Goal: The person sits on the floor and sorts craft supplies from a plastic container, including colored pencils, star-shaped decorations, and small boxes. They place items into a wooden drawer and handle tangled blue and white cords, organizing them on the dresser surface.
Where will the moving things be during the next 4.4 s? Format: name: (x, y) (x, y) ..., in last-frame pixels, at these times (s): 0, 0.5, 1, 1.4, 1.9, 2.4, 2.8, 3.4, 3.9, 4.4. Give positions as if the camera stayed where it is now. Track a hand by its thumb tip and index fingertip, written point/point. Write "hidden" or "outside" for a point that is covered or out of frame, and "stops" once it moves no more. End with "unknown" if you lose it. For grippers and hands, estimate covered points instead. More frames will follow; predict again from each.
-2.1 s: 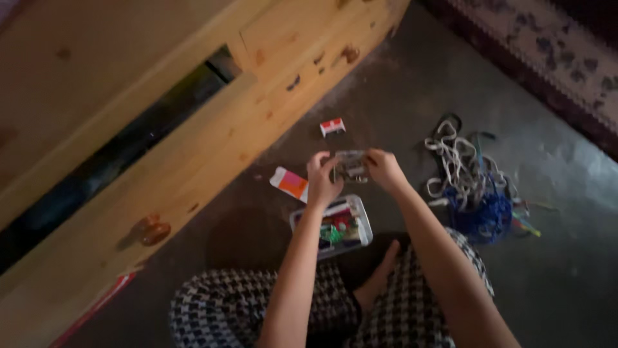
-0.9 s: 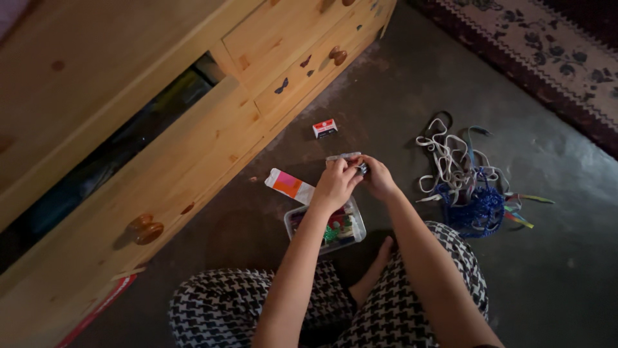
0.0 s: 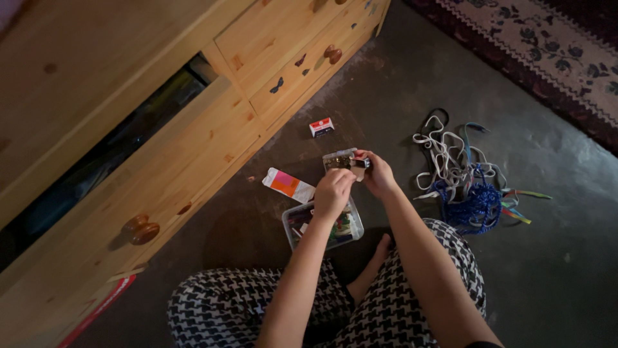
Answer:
small clear case with blue star lid: (338, 161) (338, 161) (338, 161) (338, 161) (338, 161) (336, 161) (330, 155) (328, 155) (326, 157) (331, 160)
small opened cardboard thumbtack box: (359, 165) (354, 163) (349, 156) (349, 155) (347, 156) (349, 157) (345, 153) (345, 150) (342, 147) (347, 153)
left hand: (353, 180)/(353, 178) (352, 195)/(354, 178) (354, 195)/(354, 175) (354, 194)/(349, 172) (351, 190)/(350, 174) (352, 193)/(350, 175) (332, 177)/(333, 165) (333, 171)/(321, 145) (339, 176)/(320, 150) (341, 179)/(323, 147)
right hand: (369, 153)/(359, 153) (362, 151)/(360, 148) (345, 159)/(348, 137) (341, 162)/(351, 143) (338, 160)/(347, 146) (338, 162)/(347, 148) (336, 161)/(344, 148) (335, 155)/(347, 142) (334, 153)/(343, 142) (336, 156)/(343, 145)

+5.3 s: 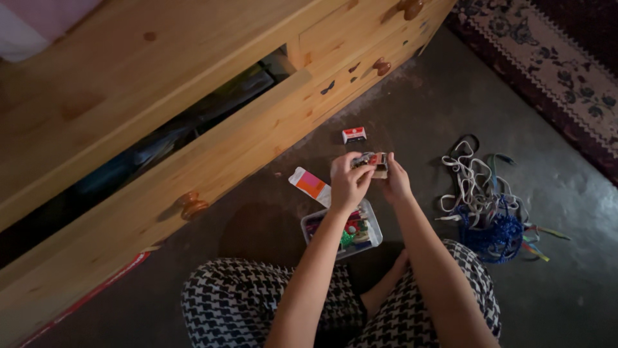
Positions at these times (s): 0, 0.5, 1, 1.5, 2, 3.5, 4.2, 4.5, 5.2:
small clear case with blue star lid: (360, 162) (356, 163) (356, 163) (356, 163) (356, 163) (360, 166) (342, 175) stops
small opened cardboard thumbtack box: (378, 164) (375, 167) (379, 166) (377, 168) (368, 163) (371, 195) (349, 207) (278, 262) outside
left hand: (371, 171)/(371, 166) (367, 174)/(365, 171) (369, 176)/(372, 169) (369, 177)/(368, 174) (363, 178)/(374, 170) (350, 180)/(354, 173) (333, 223)/(323, 202) (274, 266)/(270, 258) outside
right hand: (392, 154)/(378, 156) (390, 157)/(379, 161) (392, 157)/(379, 161) (391, 158)/(379, 160) (363, 162)/(373, 159) (375, 174)/(377, 170) (364, 201)/(363, 194) (285, 255)/(292, 254) outside

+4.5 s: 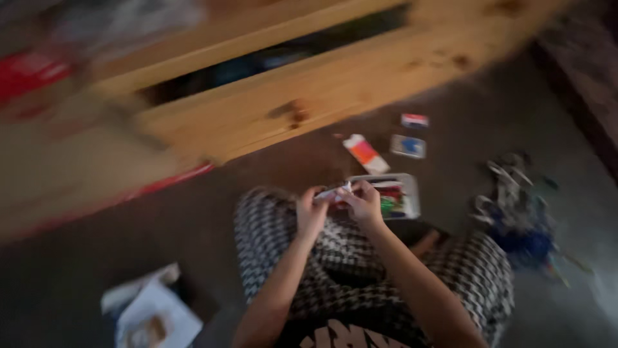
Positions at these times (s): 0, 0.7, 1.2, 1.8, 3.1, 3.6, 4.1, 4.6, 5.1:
small opened cardboard thumbtack box: (334, 192) (128, 341) hidden hidden hidden hidden hidden hidden hidden
pink, orange and white carton: (366, 155) (366, 155) (366, 155) (370, 145) (470, 154) stops
clear rectangular plastic container: (384, 197) (384, 197) (384, 197) (384, 197) (375, 188) (375, 184) (393, 183) stops
bunch of colored pencils: (386, 195) (386, 195) (386, 195) (386, 195) (378, 193) (374, 197) (379, 184) (382, 174) (386, 180)
small white glue bottle: hidden hidden hidden hidden (402, 192) (422, 176) (427, 180) (435, 179) (446, 177)
green glitter star: (386, 205) (386, 205) (386, 205) (386, 205) hidden hidden (367, 186) (370, 175) (376, 175)
red star decoration: hidden hidden hidden hidden hidden hidden (393, 166) (389, 150) (394, 150)
left hand: (332, 193)/(328, 187) (114, 343)/(114, 338) (137, 281)/(132, 272) (344, 197)/(344, 194) (373, 211)/(375, 179) (362, 207)/(366, 190) (371, 196)/(378, 172) (380, 191)/(381, 177) (386, 191)/(387, 184)
right hand: (343, 189)/(348, 190) (192, 275)/(192, 266) (310, 187)/(309, 185) (373, 158)/(377, 149) (384, 203)/(401, 204) (416, 184)/(413, 185) (420, 187)/(427, 183) (423, 173)/(419, 174) (414, 180)/(404, 175)

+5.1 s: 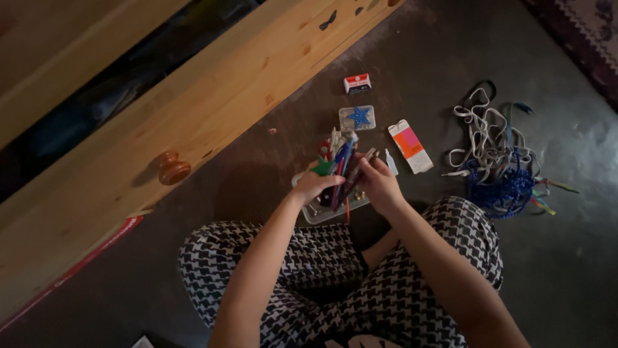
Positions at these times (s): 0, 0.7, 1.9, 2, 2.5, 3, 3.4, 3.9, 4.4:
clear rectangular plastic container: (333, 192) (333, 192) (333, 192) (333, 192) (333, 192) (333, 192) (350, 196) (341, 174) (343, 171)
bunch of colored pencils: (336, 169) (334, 174) (284, 138) (286, 134) (290, 143) (287, 154) stops
long dark pen: (357, 174) (397, 165) (352, 131) (355, 132) (353, 138) (356, 121) (385, 143) (376, 173) hidden
green glitter star: (323, 168) (323, 171) (275, 148) (279, 146) (288, 158) (291, 166) stops
red star decoration: (325, 151) (328, 154) (277, 130) (281, 130) (298, 145) stops
left hand: (340, 180)/(340, 169) (339, 191)/(341, 182) (284, 157)/(279, 138) (285, 156)/(280, 138) (293, 176)/(286, 158) (300, 207)/(300, 204) (325, 219)/(325, 219) (330, 212)/(322, 203) (336, 208)/(323, 203)
right hand: (365, 158)/(355, 154) (406, 144)/(396, 141) (335, 145)/(338, 129) (336, 137)/(337, 127) (334, 135)/(335, 131) (344, 128)/(345, 123) (373, 149)/(377, 139) (368, 180)/(375, 171) (362, 211)/(369, 203)

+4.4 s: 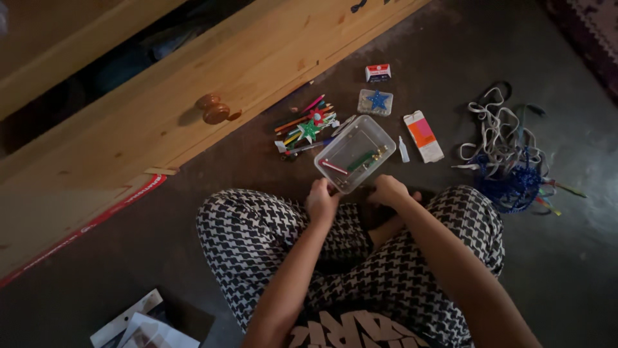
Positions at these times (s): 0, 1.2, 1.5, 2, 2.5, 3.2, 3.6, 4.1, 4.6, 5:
clear rectangular plastic container: (354, 154) (354, 154) (354, 154) (360, 154) (361, 172) (358, 184) stops
bunch of colored pencils: (304, 126) (304, 126) (304, 126) (304, 126) (304, 126) (304, 126) (321, 128) (315, 133) (317, 138) (313, 131)
long dark pen: hidden (398, 160) (348, 163) (378, 149) (419, 129) (433, 140) hidden hidden hidden hidden
left hand: (344, 192)/(332, 186) (306, 200)/(308, 201) (313, 201)/(313, 201) (344, 177)/(337, 176) (329, 160)/(328, 159) (332, 176)/(343, 169) (319, 150)/(313, 126) (306, 159)/(306, 133) (314, 159)/(306, 145) (310, 151)/(302, 138)
right hand: (369, 199)/(377, 192) (384, 142)/(383, 144) (335, 132)/(336, 131) (393, 122)/(377, 113) (445, 124)/(450, 123) (445, 136)/(444, 134) (386, 152)/(381, 138) (360, 156)/(349, 141) (341, 152)/(336, 136) (373, 152)/(362, 137)

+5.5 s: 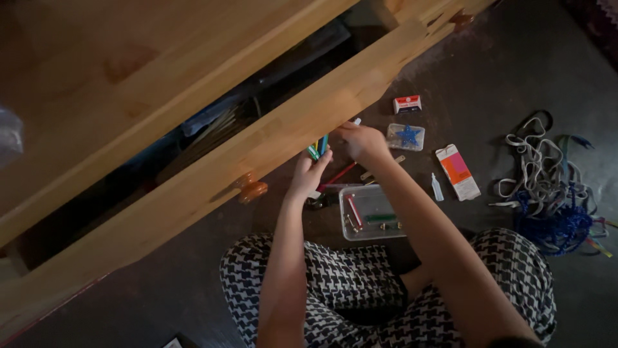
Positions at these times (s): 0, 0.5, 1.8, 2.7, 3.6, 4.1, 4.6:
bunch of colored pencils: (319, 149) (325, 149) (321, 151) (330, 144) (248, 248) (193, 299) (162, 328)
left hand: (329, 153)/(327, 148) (336, 162)/(330, 148) (331, 152)/(330, 147) (338, 165)/(327, 145) (273, 248)/(261, 220) (236, 285)/(228, 278) (190, 321)/(179, 324)
right hand: (348, 145)/(339, 134) (349, 138)/(343, 128) (344, 124)/(341, 118) (344, 170)/(337, 158) (247, 252)/(236, 236) (198, 309)/(190, 289) (178, 324)/(188, 310)

